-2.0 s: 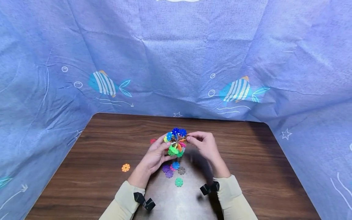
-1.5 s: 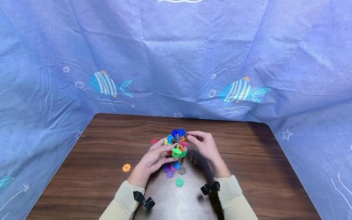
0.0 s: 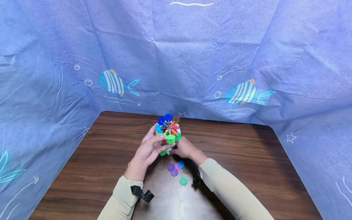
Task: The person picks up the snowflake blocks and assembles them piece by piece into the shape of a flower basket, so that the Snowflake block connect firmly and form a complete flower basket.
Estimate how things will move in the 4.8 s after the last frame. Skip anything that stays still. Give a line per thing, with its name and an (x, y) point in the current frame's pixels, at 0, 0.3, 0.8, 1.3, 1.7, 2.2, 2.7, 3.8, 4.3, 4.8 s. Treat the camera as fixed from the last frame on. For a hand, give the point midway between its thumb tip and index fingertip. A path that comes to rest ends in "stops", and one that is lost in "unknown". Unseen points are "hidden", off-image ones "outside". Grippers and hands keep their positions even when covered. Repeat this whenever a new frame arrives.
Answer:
multicolored snowflake block basket: (168, 129) (170, 129) (178, 134) (180, 137) (181, 138) (180, 137) (173, 132) (174, 132) stops
white snowflake block: (169, 151) (180, 142) (196, 133) (194, 135) (193, 136) (192, 135) (183, 127) (184, 127) stops
light blue snowflake block: (180, 165) (180, 165) (180, 165) (180, 165) (180, 165) (180, 165) (180, 165) (181, 164) (192, 137) (189, 139)
left hand: (163, 128) (164, 128) (173, 135) (175, 137) (176, 138) (176, 136) (168, 133) (168, 132) (168, 132) (170, 133)
right hand: (168, 147) (179, 142) (197, 132) (196, 134) (195, 134) (194, 134) (187, 146) (180, 165) (193, 139) (192, 138)

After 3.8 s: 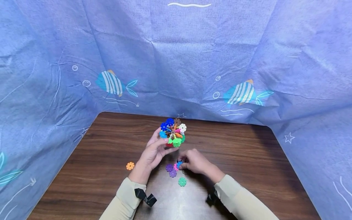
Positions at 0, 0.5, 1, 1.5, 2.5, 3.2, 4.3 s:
multicolored snowflake block basket: (173, 133) (173, 133) (175, 134) (178, 136) (179, 135) (191, 144) (191, 147)
white snowflake block: (183, 128) (183, 128) (184, 129) (189, 132) (188, 130) (199, 138) (198, 140)
light blue snowflake block: (180, 165) (190, 138) (188, 139) (189, 140) (189, 139) (201, 146) (200, 147)
left hand: (166, 132) (167, 133) (169, 134) (172, 137) (173, 136) (183, 140) (184, 146)
right hand: (179, 166) (192, 140) (190, 138) (191, 139) (192, 134) (200, 142) (200, 146)

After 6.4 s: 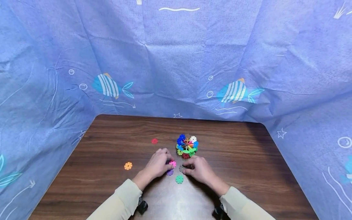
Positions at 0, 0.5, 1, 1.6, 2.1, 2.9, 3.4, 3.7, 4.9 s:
pink snowflake block: (173, 164) (171, 163) (170, 164) (171, 140) (172, 136) (172, 138) (173, 140) (174, 140) (169, 137)
brown snowflake block: (182, 168) (182, 169) (182, 170) (181, 142) (180, 135) (180, 136) (179, 139) (179, 139) hidden
left hand: (174, 165) (172, 164) (171, 163) (170, 140) (170, 135) (172, 137) (173, 140) (173, 140) (168, 137)
right hand: (183, 170) (182, 169) (183, 171) (183, 144) (183, 135) (183, 138) (180, 140) (181, 141) (179, 179)

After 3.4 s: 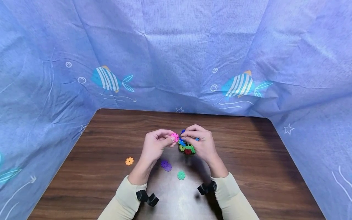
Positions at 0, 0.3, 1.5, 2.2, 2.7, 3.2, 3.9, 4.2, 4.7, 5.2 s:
pink snowflake block: (175, 137) (176, 138) (170, 133) (168, 132) (170, 132) (171, 134) (160, 131) (154, 128) stops
green snowflake block: (181, 175) (181, 175) (181, 175) (180, 139) (184, 130) (183, 131) (171, 127) (165, 122) stops
left hand: (174, 137) (175, 137) (170, 134) (168, 131) (169, 131) (171, 134) (163, 130) (156, 126) stops
right hand: (182, 138) (182, 138) (181, 176) (181, 141) (185, 130) (184, 132) (177, 131) (160, 139) (155, 148) (160, 152)

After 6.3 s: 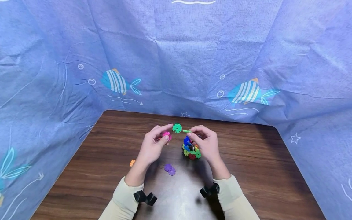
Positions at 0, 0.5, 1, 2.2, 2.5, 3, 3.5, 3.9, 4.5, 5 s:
pink snowflake block: (167, 136) (172, 139) (174, 142) (172, 150) (161, 143) (150, 138) (150, 139) (152, 140) (155, 140) (164, 144)
green snowflake block: (177, 128) (181, 130) (182, 133) (179, 137) (167, 131) (155, 126) (156, 126) (158, 127) (162, 128) (170, 133)
light green snowflake block: (186, 131) (188, 132) (188, 133) (184, 136) (173, 130) (160, 125) (161, 125) (163, 126) (167, 127) (176, 132)
red snowflake block: hidden hidden hidden hidden hidden hidden (159, 139) (159, 139) (172, 136) (188, 132)
left hand: (171, 132) (175, 135) (177, 137) (178, 139) (165, 132) (153, 126) (154, 127) (156, 127) (160, 129) (169, 134)
right hand: (189, 133) (190, 134) (191, 135) (186, 139) (181, 135) (157, 138) (158, 142) (159, 142) (167, 132) (191, 133)

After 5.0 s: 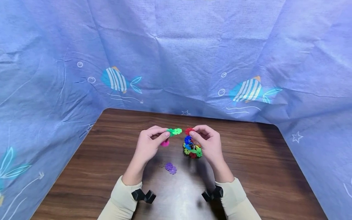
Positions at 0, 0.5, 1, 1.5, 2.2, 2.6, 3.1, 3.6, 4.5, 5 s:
pink snowflake block: (165, 143) (168, 148) (169, 148) (170, 150) (172, 150) (170, 149) (172, 150) (168, 144) (167, 142) (171, 143)
green snowflake block: (171, 132) (176, 136) (176, 137) (179, 138) (179, 138) (179, 138) (180, 138) (168, 130) (165, 129) (167, 131)
light green snowflake block: (178, 131) (182, 136) (182, 137) (184, 139) (185, 138) (184, 138) (185, 138) (173, 127) (169, 124) (170, 126)
red snowflake block: (189, 131) (190, 134) (191, 135) (190, 136) (190, 135) (190, 136) (191, 136) (180, 122) (174, 118) (173, 120)
left hand: (169, 133) (174, 137) (175, 138) (177, 139) (178, 139) (178, 139) (179, 139) (167, 131) (164, 126) (167, 126)
right hand: (192, 132) (193, 134) (192, 134) (191, 135) (191, 136) (191, 138) (192, 136) (174, 158) (171, 171) (176, 166)

